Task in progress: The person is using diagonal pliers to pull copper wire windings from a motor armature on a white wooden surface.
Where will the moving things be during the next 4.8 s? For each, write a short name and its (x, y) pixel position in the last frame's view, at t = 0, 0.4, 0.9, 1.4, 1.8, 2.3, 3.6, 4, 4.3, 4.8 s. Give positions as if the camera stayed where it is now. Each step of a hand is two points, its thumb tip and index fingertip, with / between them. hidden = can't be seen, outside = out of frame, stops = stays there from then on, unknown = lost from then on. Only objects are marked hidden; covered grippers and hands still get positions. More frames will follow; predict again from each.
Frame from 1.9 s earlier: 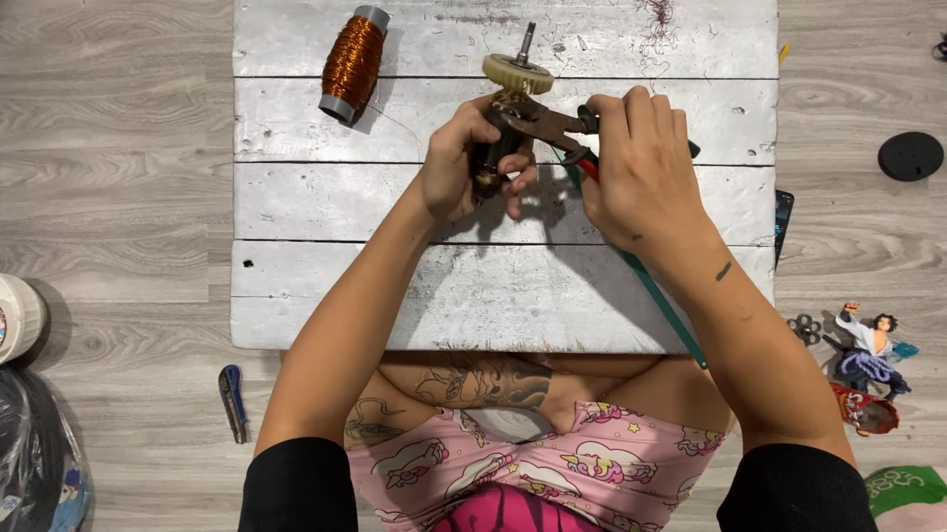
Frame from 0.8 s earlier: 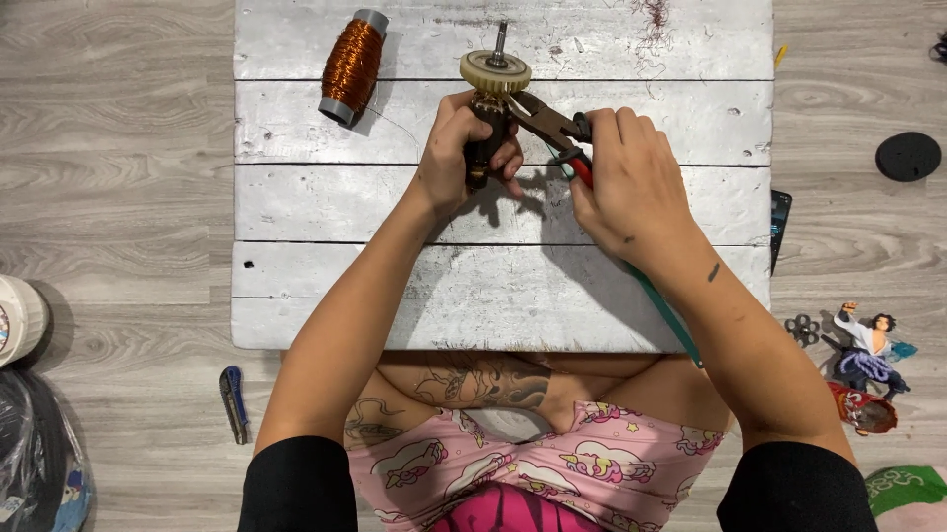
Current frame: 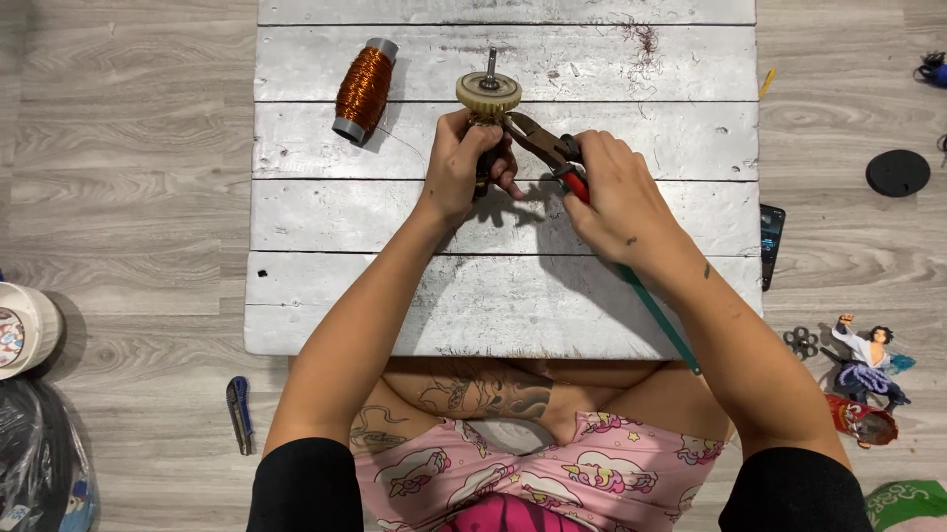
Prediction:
red and black diagonal pliers: (562, 161) (561, 164) (563, 167) (569, 161) (567, 160) (564, 162) (556, 194) (558, 188) stops
left hand: (499, 128)/(510, 146) (489, 126)/(519, 138) (488, 131)/(514, 136) (470, 120)/(503, 126) (452, 122)/(486, 140) (485, 134)/(509, 154) (496, 132)/(520, 114) (493, 139)/(510, 112) (487, 146)/(504, 114) (499, 140)/(518, 115)
right hand: (575, 192)/(569, 156) (574, 196)/(567, 156) (577, 195)/(572, 176) (582, 195)/(574, 174) (580, 184)/(577, 154) (573, 193)/(570, 143) (575, 243)/(539, 231) (595, 232)/(537, 228) (603, 228)/(538, 232) (601, 229)/(574, 228)

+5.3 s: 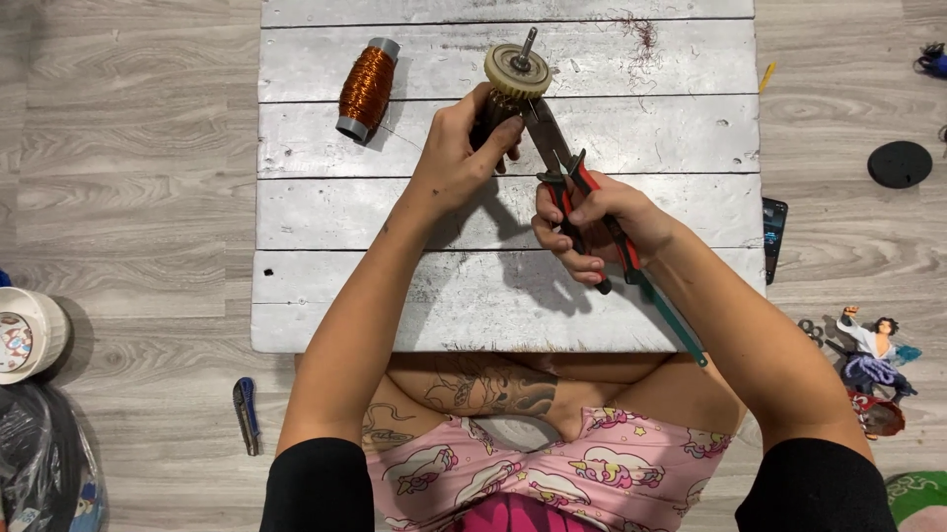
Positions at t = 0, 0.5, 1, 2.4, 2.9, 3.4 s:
motor armature with cream fan: (500, 111) (501, 103) (486, 122) (489, 141) (485, 167) (494, 179)
red and black diagonal pliers: (564, 171) (561, 167) (547, 179) (510, 201) (501, 219) (505, 226)
left hand: (525, 124)/(524, 104) (517, 114)/(517, 97) (498, 142)/(480, 29) (466, 187)/(458, 123) (472, 196)/(449, 154) (457, 210)/(458, 160)
right hand: (582, 220)/(567, 217) (561, 204)/(564, 207) (551, 223)/(554, 221) (509, 237)/(508, 229) (502, 253)/(503, 250) (512, 251)/(513, 271)

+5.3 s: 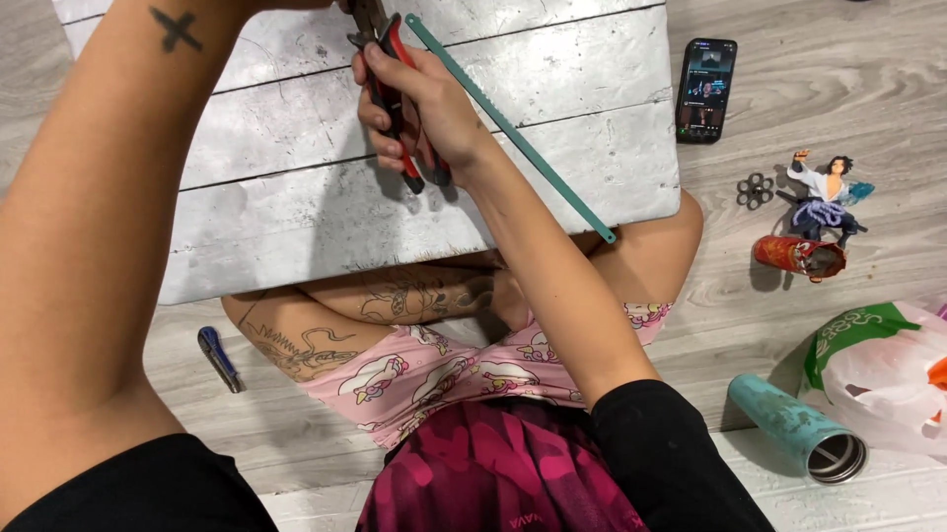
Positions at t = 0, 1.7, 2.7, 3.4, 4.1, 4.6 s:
motor armature with cream fan: (364, 9) (366, 8) (355, 44) (284, 51) (324, 46) (343, 8)
red and black diagonal pliers: (380, 47) (383, 70) (390, 144) (488, 78) outside outside
right hand: (374, 49)/(360, 83) (364, 84)/(374, 113) (376, 177)/(388, 190) (499, 99)/(520, 90) (360, 81)/(371, 21) (365, 42)/outside

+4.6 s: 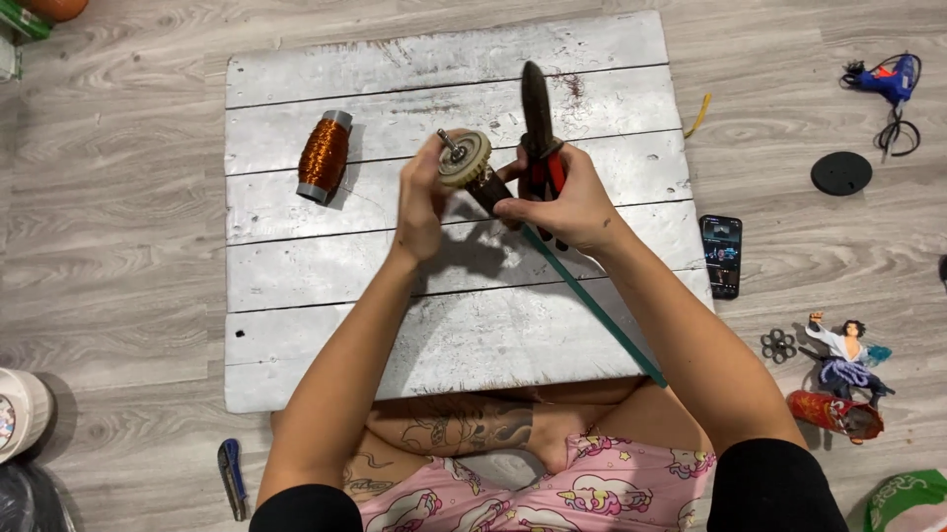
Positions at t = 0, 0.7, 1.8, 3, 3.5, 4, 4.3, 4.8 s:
motor armature with cream fan: (485, 186) (475, 170) (483, 175) (474, 180) (477, 185) (478, 194) (480, 199) (490, 169)
red and black diagonal pliers: (542, 152) (568, 158) (554, 165) (552, 169) (544, 179) (541, 203) (546, 209) (556, 192)
left hand: (429, 152)/(476, 130) (460, 165)/(495, 160) (462, 153)/(507, 177) (448, 155)/(491, 183) (457, 163)/(492, 193) (451, 169)/(485, 205) (451, 175)/(483, 214) (500, 179)/(517, 171)
right hand: (495, 207)/(519, 170) (550, 160)/(556, 151) (562, 181)/(551, 142) (558, 186)/(547, 153) (552, 197)/(542, 167) (546, 224)/(541, 217) (552, 233)/(539, 232) (553, 219)/(540, 214)

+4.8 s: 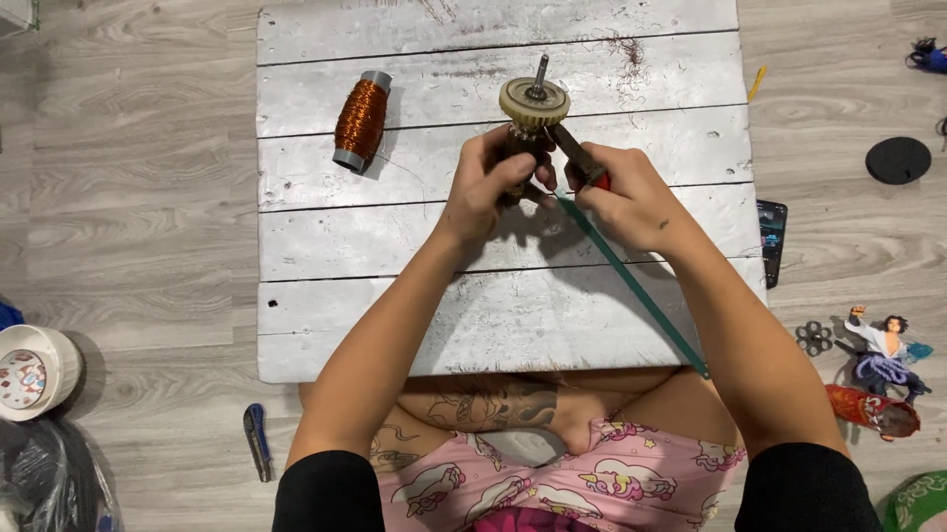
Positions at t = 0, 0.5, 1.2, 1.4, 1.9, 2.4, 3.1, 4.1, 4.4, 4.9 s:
motor armature with cream fan: (521, 145) (512, 153) (504, 158) (507, 153) (518, 152) (517, 154) (509, 167) stops
red and black diagonal pliers: (590, 171) (579, 181) (597, 181) (601, 160) (591, 153) (588, 161) (574, 186) stops
left hand: (533, 157)/(549, 147) (537, 160)/(531, 177) (529, 161)/(526, 173) (529, 160)/(531, 160) (544, 161)/(545, 156) (543, 162)/(539, 169) (560, 159)/(520, 203) (550, 152)/(541, 166) (554, 152)/(544, 174) (556, 146)/(537, 179)
right hand: (585, 202)/(571, 195) (578, 207)/(569, 205) (589, 219)/(579, 213) (603, 187)/(592, 164) (593, 180)/(583, 125) (595, 183)/(592, 166) (580, 208)/(563, 189) (586, 198)/(578, 180) (581, 200)/(574, 185) (570, 197)/(567, 196)

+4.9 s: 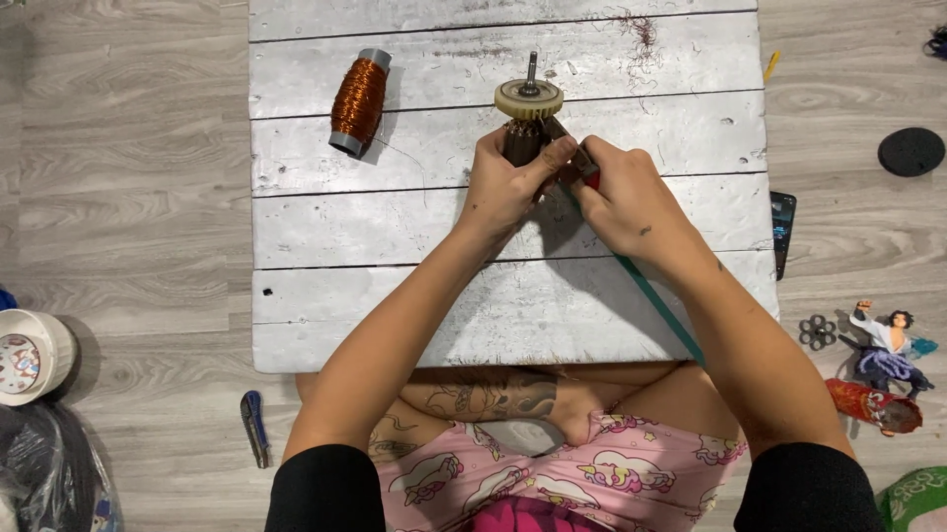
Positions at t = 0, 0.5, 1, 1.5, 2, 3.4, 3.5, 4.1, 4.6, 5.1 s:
motor armature with cream fan: (522, 142) (522, 138) (523, 140) (523, 134) (532, 129) (499, 125) (500, 115) (488, 41) (501, 77) (500, 84)
red and black diagonal pliers: (583, 167) (585, 168) (580, 168) (584, 162) (617, 154) (576, 133) (584, 131) (576, 99) (566, 113) (564, 104)
left hand: (572, 128)/(549, 164) (577, 129)/(550, 154) (571, 130)/(549, 158) (568, 122)/(546, 148) (553, 137)/(567, 136) (541, 114)/(535, 138) (541, 111)/(541, 114) (515, 28)/outside (484, 44)/(502, 24) (526, 106)/(524, 46)
right hand: (582, 183)/(579, 182) (585, 183)/(581, 180) (580, 185)/(579, 181) (584, 179)/(584, 180) (594, 167)/(616, 193) (548, 161)/(599, 178) (555, 156)/(601, 178) (551, 128)/(581, 148) (541, 153)/(560, 157) (541, 134)/(592, 136)

